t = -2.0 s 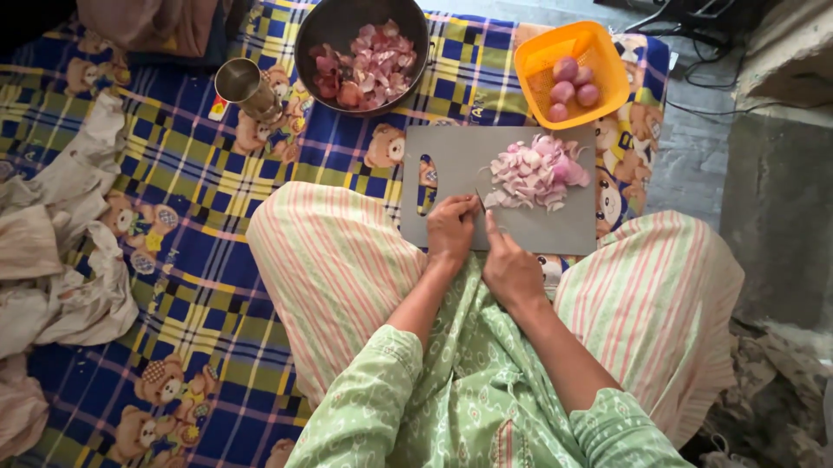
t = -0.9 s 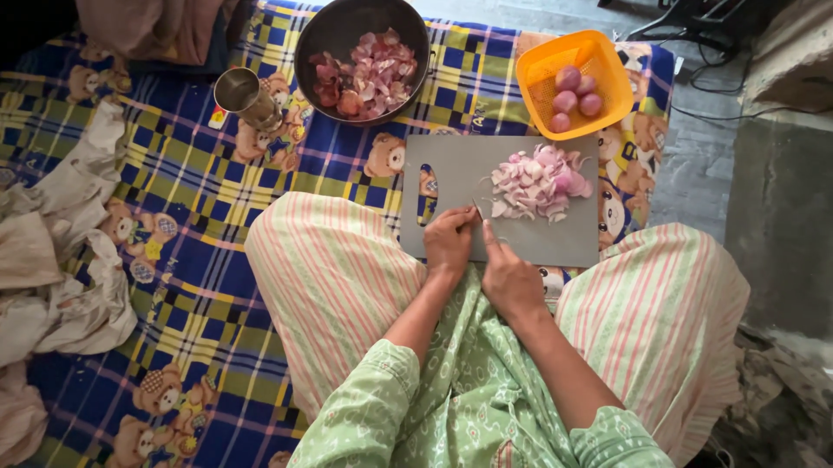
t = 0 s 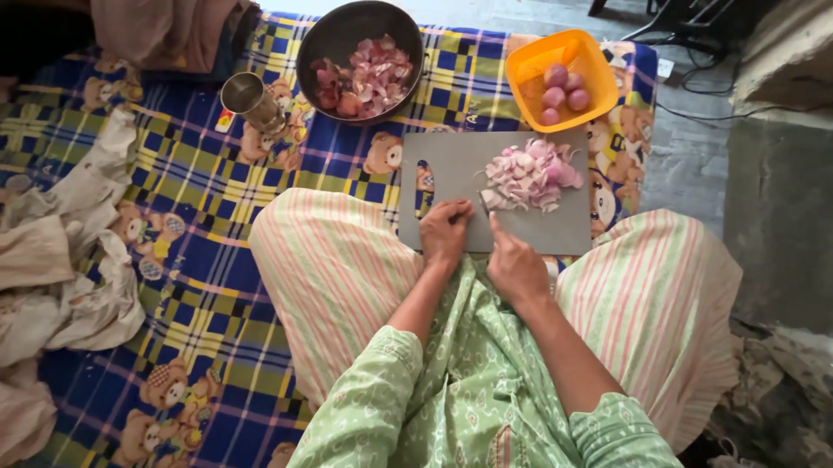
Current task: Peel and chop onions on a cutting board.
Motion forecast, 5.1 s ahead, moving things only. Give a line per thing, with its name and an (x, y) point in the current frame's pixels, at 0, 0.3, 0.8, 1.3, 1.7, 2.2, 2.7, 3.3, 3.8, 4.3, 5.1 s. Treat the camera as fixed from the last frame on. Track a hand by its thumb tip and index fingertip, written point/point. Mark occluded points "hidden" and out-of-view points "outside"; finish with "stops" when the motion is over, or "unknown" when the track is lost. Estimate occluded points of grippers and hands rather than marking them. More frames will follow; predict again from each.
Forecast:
knife with teal handle: (485, 207) (476, 207) (485, 210) (475, 210) (483, 207) (476, 209) (476, 207) (478, 209) (475, 210) (474, 209) (512, 209)
left hand: (470, 210)/(467, 204) (469, 209)/(468, 202) (467, 207)/(466, 202) (466, 209)/(468, 202) (464, 209)/(468, 204) (463, 211)/(467, 204) (462, 213)/(467, 204) (463, 211)/(467, 205) (463, 209)/(465, 204) (464, 207)/(466, 204) (488, 225)/(465, 219)
right hand: (498, 248)/(494, 215) (490, 250)/(483, 214) (495, 255)/(488, 217) (488, 257)/(481, 213) (493, 248)/(485, 209) (488, 255)/(483, 210) (492, 249)/(483, 210) (491, 253)/(483, 215) (492, 253)/(482, 215) (490, 248)/(482, 212) (517, 246)/(513, 213)

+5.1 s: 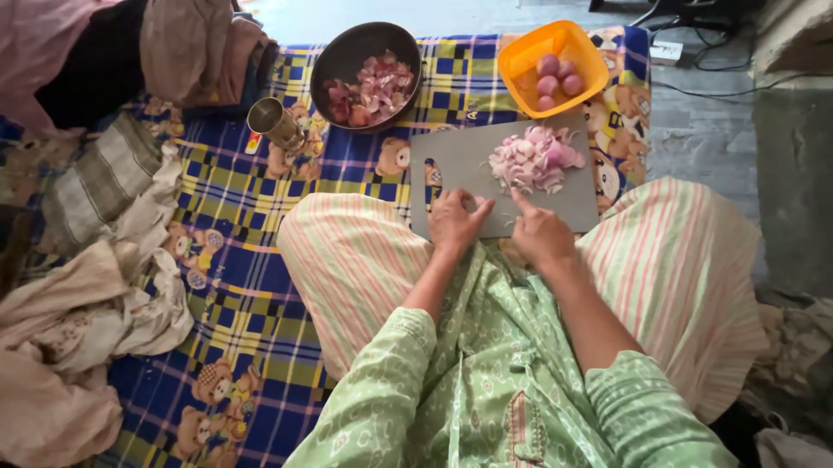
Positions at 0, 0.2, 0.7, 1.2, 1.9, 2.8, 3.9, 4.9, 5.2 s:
knife with teal handle: (512, 186) (519, 187) (489, 197) (487, 193) (485, 190) (483, 191) (480, 192) (482, 197) (488, 188)
small cut onion piece: (475, 203) (481, 199) (483, 195) (482, 189) (482, 187) (479, 189) (476, 190) stops
left hand: (489, 203)/(469, 201) (484, 201)/(479, 193) (481, 196)/(478, 190) (479, 192)/(478, 187) (477, 193)/(479, 190) stops
right hand: (520, 221)/(513, 190) (523, 223)/(522, 188) (506, 235)/(493, 203) (504, 233)/(493, 199) (503, 229)/(491, 195) (500, 229)/(489, 194) (498, 230)/(486, 196) (496, 232)/(488, 201) (501, 224)/(495, 188)

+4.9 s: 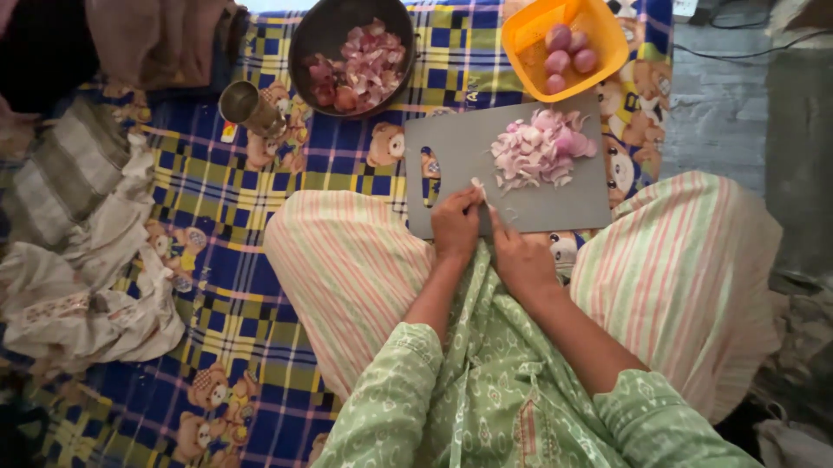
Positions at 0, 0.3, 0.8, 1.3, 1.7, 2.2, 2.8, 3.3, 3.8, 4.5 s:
knife with teal handle: (488, 203) (495, 194) (481, 189) (485, 200) (478, 219) (506, 195) (525, 210) (551, 173) (564, 155) (581, 147)
single peeled onion: (557, 62) (557, 62) (557, 62) (557, 62) (557, 62) (557, 62) (557, 62) (569, 61) (581, 60) (530, 80)
left hand: (475, 199)/(478, 190) (477, 199)/(477, 192) (475, 198)/(477, 189) (474, 199)/(477, 190) (446, 178)/(443, 166) (464, 153)/(465, 142) (557, 86)/(559, 76) (580, 51)/(571, 52) (585, 63)/(569, 64) (544, 74)/(522, 66)
right hand: (504, 241)/(494, 207) (510, 233)/(502, 194) (499, 230)/(490, 194) (505, 239)/(493, 201) (512, 248)/(484, 218) (531, 227)/(507, 190) (555, 230)/(531, 207) (570, 203)/(548, 176) (585, 183)/(568, 155) (601, 173)/(591, 144)

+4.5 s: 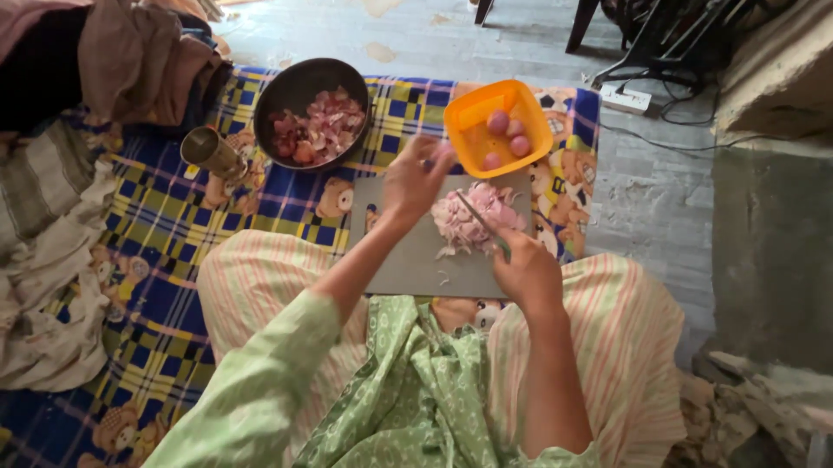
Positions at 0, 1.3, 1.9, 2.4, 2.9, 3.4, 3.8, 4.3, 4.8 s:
knife with teal handle: (483, 221) (471, 236) (480, 227) (559, 125) (763, 226) (765, 241) (767, 212) (612, 162) (432, 205)
orange plastic basket: (497, 127) (497, 127) (497, 127) (504, 127) (699, 177) (709, 183) (698, 169) (532, 162) (385, 229)
single peeled onion: (442, 155) hidden hidden hidden (403, 263) (407, 266) (409, 267) (406, 264) (329, 248)
bunch of peeled onions: (506, 138) (506, 138) (506, 138) (514, 142) (698, 191) (707, 199) (696, 183) (543, 175) (399, 243)
left hand: (451, 152)/(437, 141) (357, 238)/(371, 231) (430, 237)/(446, 204) (396, 278)/(393, 264) (400, 245)/(405, 247) (401, 248)/(408, 248) (409, 249)/(413, 252) (406, 247)/(410, 242) (331, 231)/(327, 227)
right hand: (498, 248)/(493, 220) (482, 254)/(472, 228) (507, 253)/(495, 229) (530, 145)/(549, 146) (692, 204)/(699, 212) (701, 213)/(704, 216) (694, 198)/(713, 202) (568, 189)/(573, 192) (421, 236)/(433, 218)

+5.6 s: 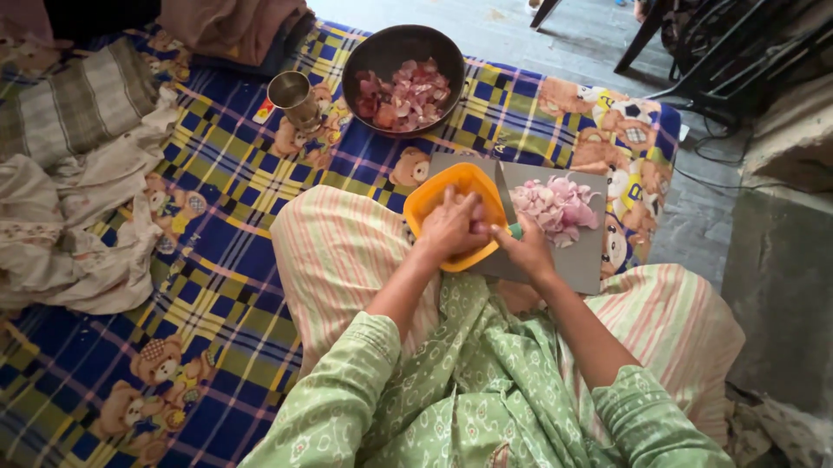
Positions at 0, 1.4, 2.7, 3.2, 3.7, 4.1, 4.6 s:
knife with teal handle: (505, 202) (498, 211) (697, 206) (690, 193) (604, 191) (579, 228) (618, 218)
orange plastic basket: (454, 216) (458, 240) (651, 159) (642, 157) (528, 224) (522, 269) (532, 243)
bunch of peeled onions: (471, 214) (472, 248) (387, 198) (398, 201) (403, 198) (409, 222) (411, 233)
left hand: (487, 236)/(474, 195) (478, 249)/(473, 237) (394, 167)/(399, 172) (417, 189)/(408, 187) (422, 186)/(416, 183) (429, 206)/(419, 191) (434, 209)/(429, 212)
right hand: (493, 228)/(502, 215) (496, 229)/(501, 215) (655, 201)/(661, 207) (647, 199)/(650, 204) (577, 212)/(583, 226) (568, 242)/(571, 252) (597, 250)/(602, 254)

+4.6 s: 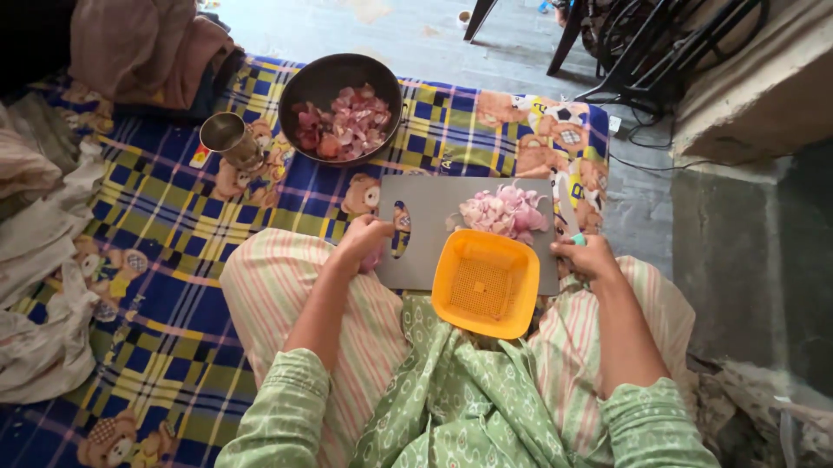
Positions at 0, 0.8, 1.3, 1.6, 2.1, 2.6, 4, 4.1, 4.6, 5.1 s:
knife with teal handle: (569, 212) (561, 212) (577, 203) (598, 192) (630, 190) (535, 293) (514, 310) (511, 307) hidden hidden
grey cutting board: (466, 234) (459, 223) (473, 196) (505, 166) (521, 142) (394, 270) (375, 286) (374, 292) (380, 293) (379, 297)
pile of chopped onion: (502, 212) (500, 202) (509, 182) (538, 160) (559, 140) (448, 255) (427, 270) (428, 276) (433, 268) (420, 280)
bunch of peeled onions: (371, 255) (366, 237) (367, 229) (403, 262) (396, 296) (348, 361) (363, 415) (365, 419) (371, 413) (379, 418)
left hand: (391, 228)/(387, 231) (387, 211)/(377, 215) (373, 191)/(370, 190) (421, 260)/(411, 253) (409, 276)/(403, 273) (347, 305)/(368, 327) (372, 355)/(381, 402) (374, 361)/(383, 406) (381, 357)/(387, 397) (391, 357)/(397, 390)
right hand: (554, 245)/(559, 247) (540, 236)/(544, 234) (545, 224)/(555, 212) (560, 204)/(570, 197) (578, 200)/(589, 192) (493, 311)/(501, 296) (482, 327)/(479, 305) (480, 329)/(477, 310) (446, 290)/(471, 244) (426, 238)/(425, 228)

